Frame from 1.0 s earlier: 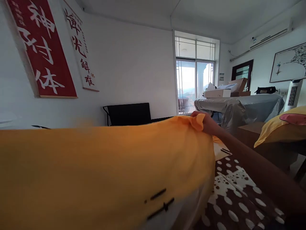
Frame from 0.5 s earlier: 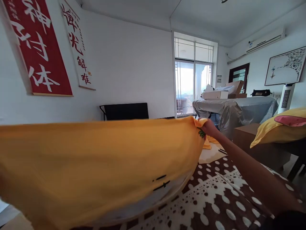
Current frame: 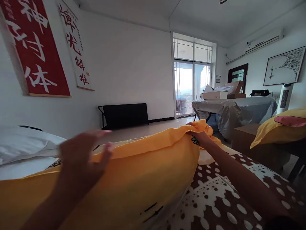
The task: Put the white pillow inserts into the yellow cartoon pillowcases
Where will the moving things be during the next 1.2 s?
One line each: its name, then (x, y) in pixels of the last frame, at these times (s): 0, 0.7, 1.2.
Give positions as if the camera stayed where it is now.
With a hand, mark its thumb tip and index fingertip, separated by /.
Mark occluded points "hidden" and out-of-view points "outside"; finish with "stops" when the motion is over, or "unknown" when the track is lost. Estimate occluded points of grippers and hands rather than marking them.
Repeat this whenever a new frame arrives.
yellow cartoon pillowcase: (124, 182) (131, 180) (125, 185)
left hand: (112, 143)/(114, 132) (186, 128)/(181, 137) (192, 138)/(190, 142)
right hand: (185, 131)/(186, 128) (196, 146)/(194, 143) (194, 148)/(196, 148)

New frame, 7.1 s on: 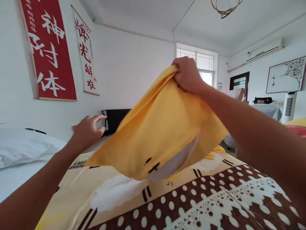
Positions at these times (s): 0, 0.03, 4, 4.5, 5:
yellow cartoon pillowcase: (160, 128) (160, 134) (130, 135) (135, 144) (158, 126)
white pillow insert: (175, 163) (167, 169) (143, 165) (143, 173) (190, 153)
right hand: (179, 77)/(171, 74) (172, 83)/(165, 81) (177, 107)/(181, 107) (177, 112)/(183, 110) (165, 69)/(168, 76)

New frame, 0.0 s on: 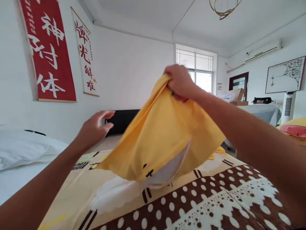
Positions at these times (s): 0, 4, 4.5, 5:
yellow cartoon pillowcase: (160, 134) (130, 135) (135, 144) (158, 126)
white pillow insert: (167, 169) (143, 165) (143, 173) (190, 154)
left hand: (121, 118)/(121, 106) (89, 97)/(67, 105) (95, 108)/(93, 112) unknown
right hand: (172, 84)/(165, 82) (177, 107)/(181, 108) (177, 113)/(183, 111) (165, 71)/(168, 77)

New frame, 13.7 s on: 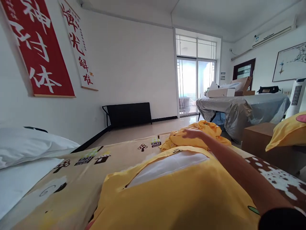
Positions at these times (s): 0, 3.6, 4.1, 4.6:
yellow cartoon pillowcase: (170, 192) (152, 170) (149, 174) (153, 175)
white pillow insert: (167, 166) hidden (154, 181) (183, 191)
right hand: (181, 137)/(181, 134) (193, 153)/(187, 153) (192, 156)/(185, 151) (202, 150)/(197, 150)

